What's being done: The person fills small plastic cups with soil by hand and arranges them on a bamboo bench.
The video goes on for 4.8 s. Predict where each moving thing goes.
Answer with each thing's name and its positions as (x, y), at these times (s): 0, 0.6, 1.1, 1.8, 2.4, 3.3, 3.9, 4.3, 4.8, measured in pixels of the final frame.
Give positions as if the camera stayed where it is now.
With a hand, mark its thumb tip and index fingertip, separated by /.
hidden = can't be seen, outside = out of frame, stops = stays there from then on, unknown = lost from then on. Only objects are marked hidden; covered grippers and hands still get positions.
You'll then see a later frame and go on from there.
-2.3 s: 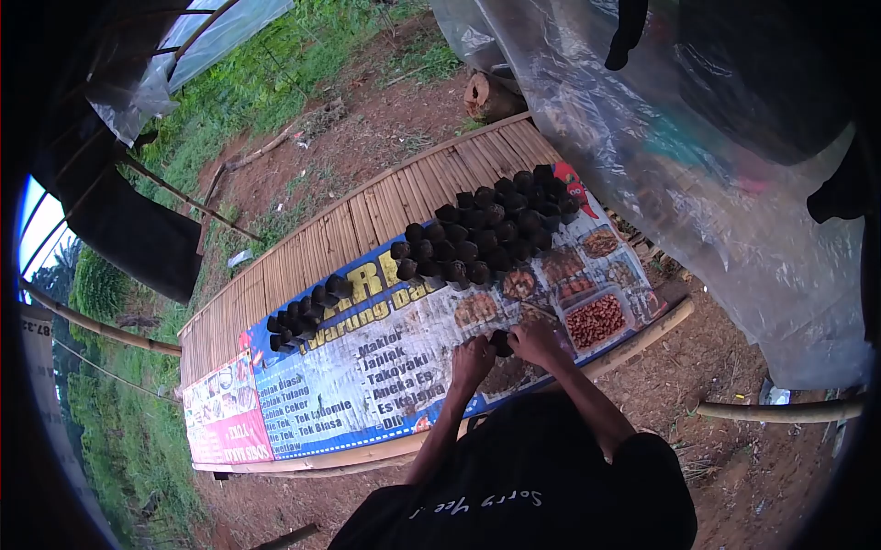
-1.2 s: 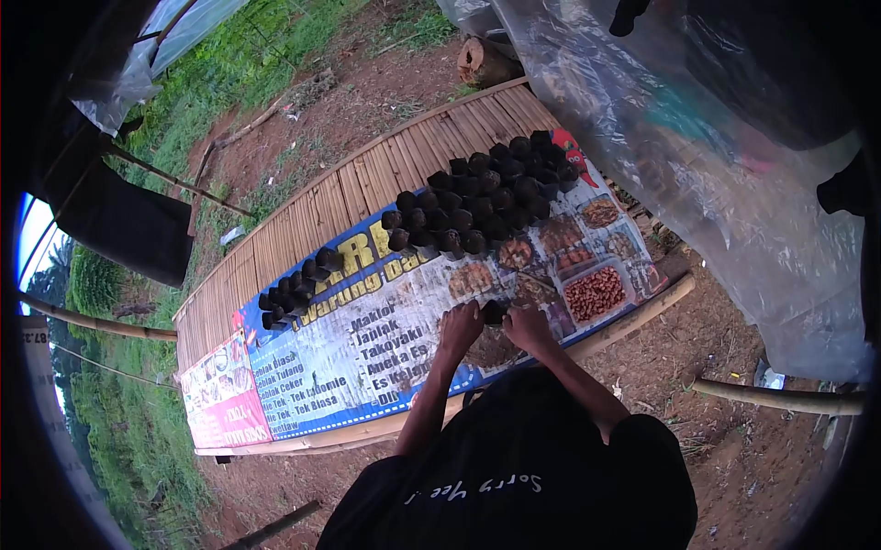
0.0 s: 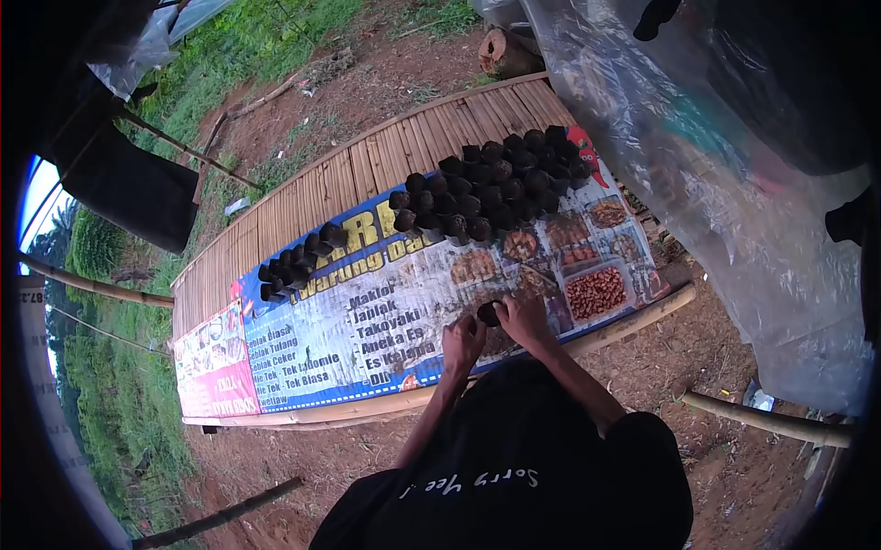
left hand: (480, 322)/(473, 330) (481, 314)/(475, 312) (482, 318)/(478, 318) (473, 319)/(467, 323) (479, 312)/(475, 313) (487, 317)/(479, 319) (483, 306)/(478, 306) (487, 315)/(481, 315) (488, 317)/(482, 319)

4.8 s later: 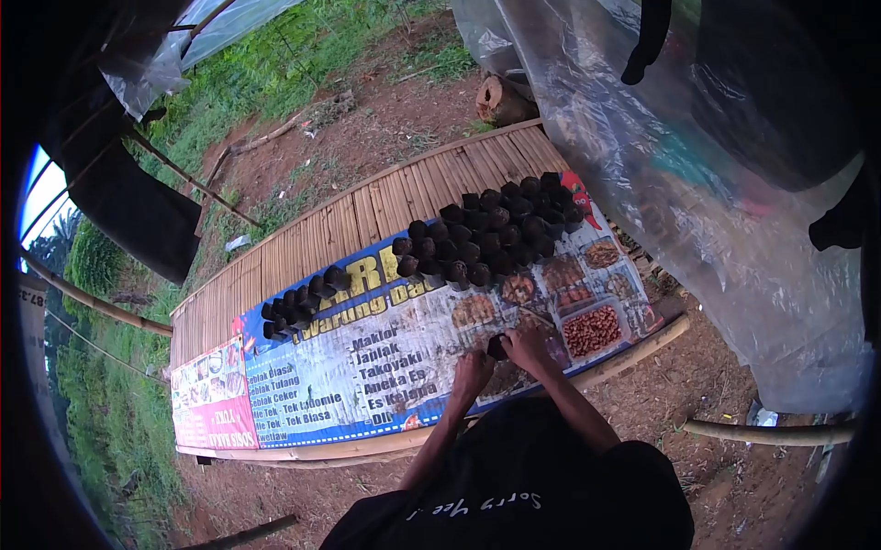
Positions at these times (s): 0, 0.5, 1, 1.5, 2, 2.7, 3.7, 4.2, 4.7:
right hand: (501, 337)/(511, 333) (507, 347)/(518, 350) (505, 346)/(512, 344) (504, 345)/(517, 345) (509, 350)/(519, 351) (499, 343)/(508, 342) (506, 346)/(514, 343) (496, 339)/(505, 337) (500, 356)/(511, 354)

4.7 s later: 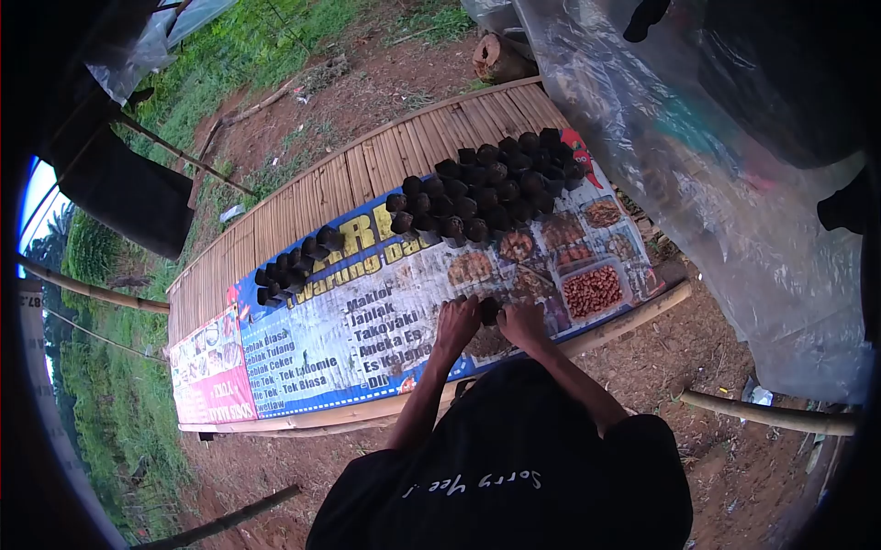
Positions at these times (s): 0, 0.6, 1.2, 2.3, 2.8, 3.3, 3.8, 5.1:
left hand: (480, 307)/(472, 306) (477, 314)/(472, 315) (475, 304)/(465, 301) (478, 307)/(467, 312) (479, 311)/(473, 310) (483, 321)/(476, 325) (482, 309)/(470, 312) (480, 308)/(471, 304)
right hand: (497, 315)/(509, 313) (496, 302)/(505, 298) (494, 316)/(507, 316) (496, 308)/(510, 308) (502, 309)/(512, 307) (494, 301)/(504, 295) (498, 318)/(510, 316) (497, 319)/(511, 316)

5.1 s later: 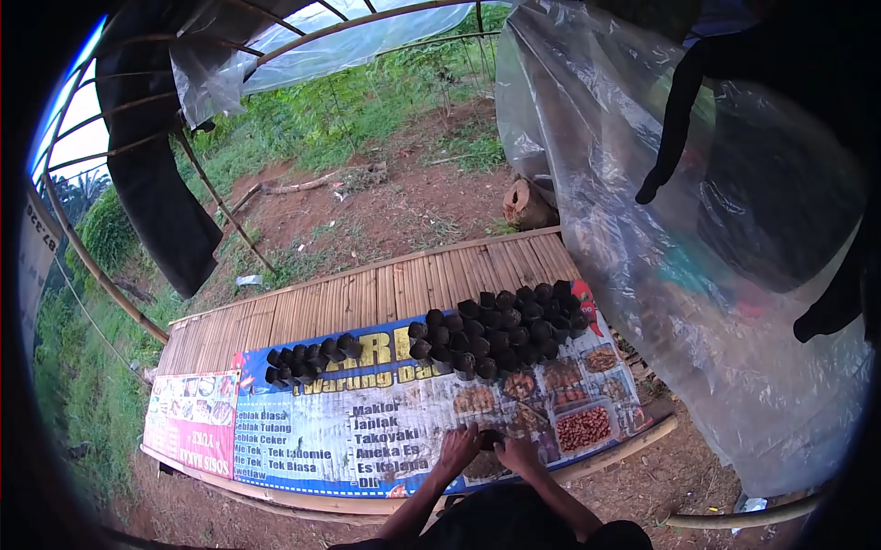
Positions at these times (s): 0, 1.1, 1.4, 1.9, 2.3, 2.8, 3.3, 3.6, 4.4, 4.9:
left hand: (481, 434)/(473, 430) (477, 431)/(469, 435) (480, 431)/(472, 430) (478, 447)/(472, 447) (476, 451)/(470, 455) (478, 439)/(467, 440) (476, 444)/(471, 444) (476, 448)/(472, 448) (472, 441)/(468, 441) (474, 449)/(469, 448)
right hand: (493, 446)/(506, 445) (493, 429)/(507, 427) (495, 438)/(505, 439) (493, 437)/(502, 438) (485, 436)/(495, 434) (490, 446)/(502, 448) (494, 440)/(503, 438) (488, 434)/(497, 431) (493, 439)/(501, 437) (485, 434)/(495, 431)

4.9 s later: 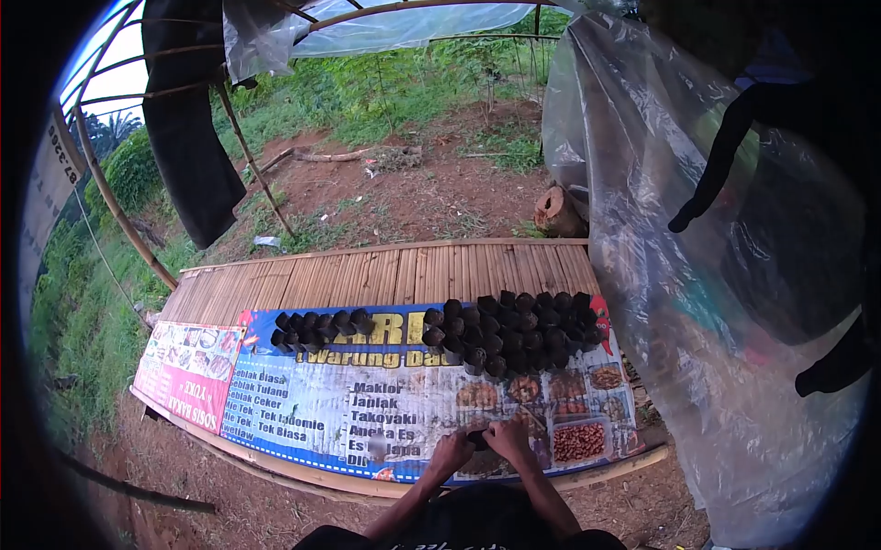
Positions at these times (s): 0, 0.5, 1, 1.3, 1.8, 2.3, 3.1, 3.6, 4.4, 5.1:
left hand: (470, 444)/(465, 443) (476, 433)/(462, 434) (476, 443)/(469, 442) (473, 438)/(467, 440) (474, 432)/(461, 433) (475, 444)/(471, 441) (482, 449)/(476, 442) (484, 436)/(476, 426) (476, 441)/(470, 441) (477, 435)/(466, 440)
right hand: (484, 431)/(493, 429) (487, 441)/(501, 444) (494, 435)/(503, 434) (488, 429)/(497, 428) (487, 442)/(501, 444) (490, 441)/(504, 440) (489, 437)/(500, 435) (497, 443)/(509, 444) (499, 435)/(505, 433) (487, 431)/(501, 425)

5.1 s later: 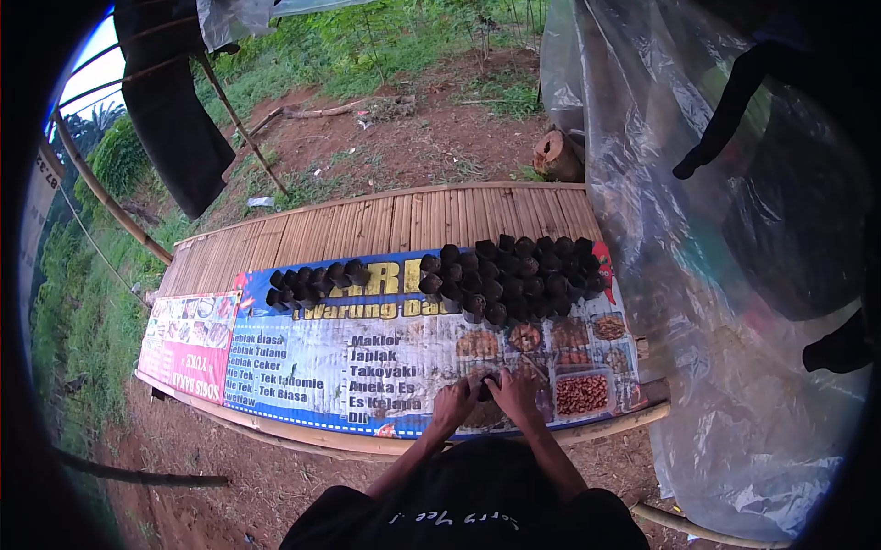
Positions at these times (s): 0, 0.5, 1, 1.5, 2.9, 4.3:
small black plastic seedling cup: (486, 388) (487, 388) (485, 391) (479, 393) (478, 396) (338, 325)
left hand: (478, 387)/(467, 392) (477, 385)/(470, 386) (478, 395)/(471, 395) (482, 401)/(469, 403) (464, 408)/(460, 393) (333, 340)/(327, 323)
right hand: (489, 382)/(502, 376) (497, 388)/(504, 387) (494, 382)/(501, 382) (486, 376)/(494, 376) (494, 406)/(494, 382) (335, 337)/(346, 318)

